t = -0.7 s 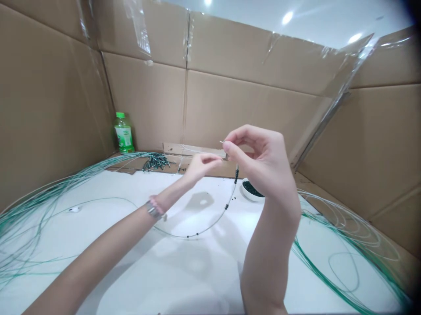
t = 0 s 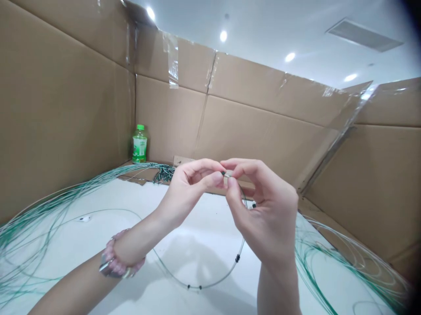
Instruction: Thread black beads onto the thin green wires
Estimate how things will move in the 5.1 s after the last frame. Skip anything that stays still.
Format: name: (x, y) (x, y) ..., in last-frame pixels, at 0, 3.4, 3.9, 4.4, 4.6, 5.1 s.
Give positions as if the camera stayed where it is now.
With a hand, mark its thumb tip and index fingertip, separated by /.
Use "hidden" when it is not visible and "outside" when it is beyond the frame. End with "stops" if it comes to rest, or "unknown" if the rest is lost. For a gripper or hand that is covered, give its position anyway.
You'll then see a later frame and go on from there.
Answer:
thin green wire with black beads: (195, 288) (276, 269) (274, 269) (240, 286) (217, 302) (200, 290)
small black bead: hidden hidden hidden (236, 168) (231, 172) (230, 177)
right hand: (229, 185)/(230, 184) (246, 186)/(243, 196) (249, 187)/(247, 194) (275, 171)/(275, 175) (252, 182)/(250, 184) (237, 189)/(235, 191)

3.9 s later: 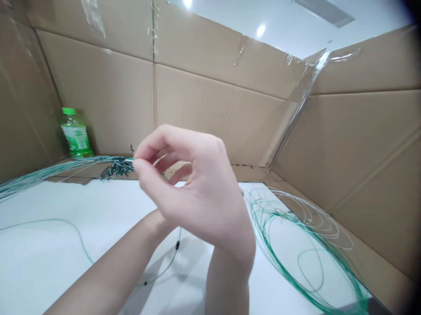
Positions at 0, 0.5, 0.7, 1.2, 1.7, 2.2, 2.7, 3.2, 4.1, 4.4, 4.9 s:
small black bead: hidden (166, 146) (118, 148) (98, 155) (90, 171) (100, 168) (74, 166) (58, 165) (95, 161) (93, 153) (97, 153)
right hand: (148, 167)/(131, 176) (172, 137)/(166, 143) (133, 157)/(122, 161) (115, 172)/(90, 174) (112, 186)/(78, 193) (106, 181)/(82, 188) (98, 184)/(59, 189) unknown

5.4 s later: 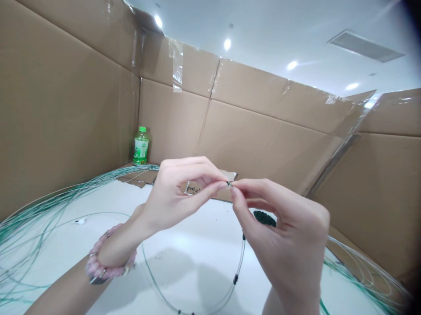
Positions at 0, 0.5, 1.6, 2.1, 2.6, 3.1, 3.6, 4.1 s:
thin green wire with black beads: (184, 312) (169, 312) (213, 292) (250, 291) (227, 295) (190, 314) (187, 312) (183, 312)
left hand: (224, 186)/(227, 190) (222, 185)/(228, 187) (240, 168)/(238, 175) unknown
right hand: (237, 193)/(232, 195) (238, 191)/(231, 187) (254, 180)/(252, 185) (270, 183)/(274, 191) (262, 185)/(264, 193) (235, 192)/(235, 193) (233, 192)/(230, 191) (234, 191)/(230, 190)

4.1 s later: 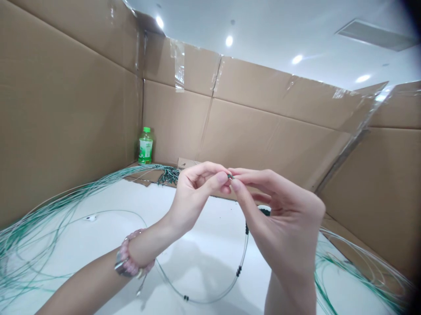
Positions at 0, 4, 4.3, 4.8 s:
thin green wire with black beads: (187, 298) (214, 294) (194, 307) (188, 308)
right hand: (235, 187)/(231, 186) (266, 180)/(265, 187) (240, 187)/(238, 191) (238, 193)/(239, 198)

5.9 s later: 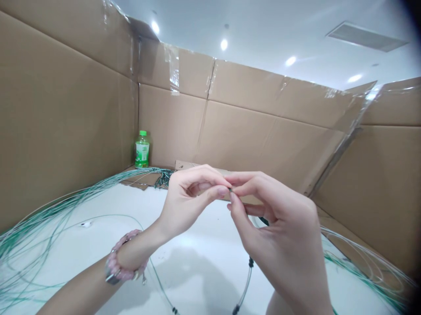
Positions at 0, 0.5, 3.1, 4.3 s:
thin green wire with black beads: (176, 311) outside (215, 289) (177, 309)
small black bead: hidden hidden (238, 185) (227, 186)
left hand: (233, 191)/(235, 192) (226, 193)/(226, 193) (238, 181)/(231, 180) (227, 187)/(218, 183)
right hand: (234, 202)/(232, 212) (233, 198)/(227, 205) (263, 187)/(265, 192) (233, 200)/(233, 206)

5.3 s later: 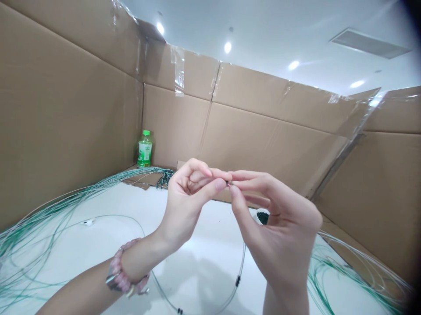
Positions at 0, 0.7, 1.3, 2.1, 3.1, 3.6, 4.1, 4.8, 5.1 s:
thin green wire with black beads: (181, 312) (184, 312) (183, 313) (178, 314) (177, 313) outside outside outside (165, 303)
small black bead: (228, 183) (234, 190) (230, 183) (226, 185) hidden hidden hidden hidden hidden
left hand: (225, 181)/(210, 180) (232, 187)/(217, 184) (226, 184)/(227, 185) (223, 186)/(225, 192) (216, 181)/(215, 189) (222, 180)/(222, 187) (153, 301)/(167, 273) (164, 306)/(160, 310) (153, 298)/(144, 308)
right hand: (233, 194)/(231, 194) (243, 197)/(235, 203) (237, 190)/(232, 195) (228, 192)/(223, 192) (230, 197)/(226, 198) (222, 189)/(220, 197) (256, 172)/(257, 177) (303, 283)/(297, 280) (296, 296)/(296, 300)

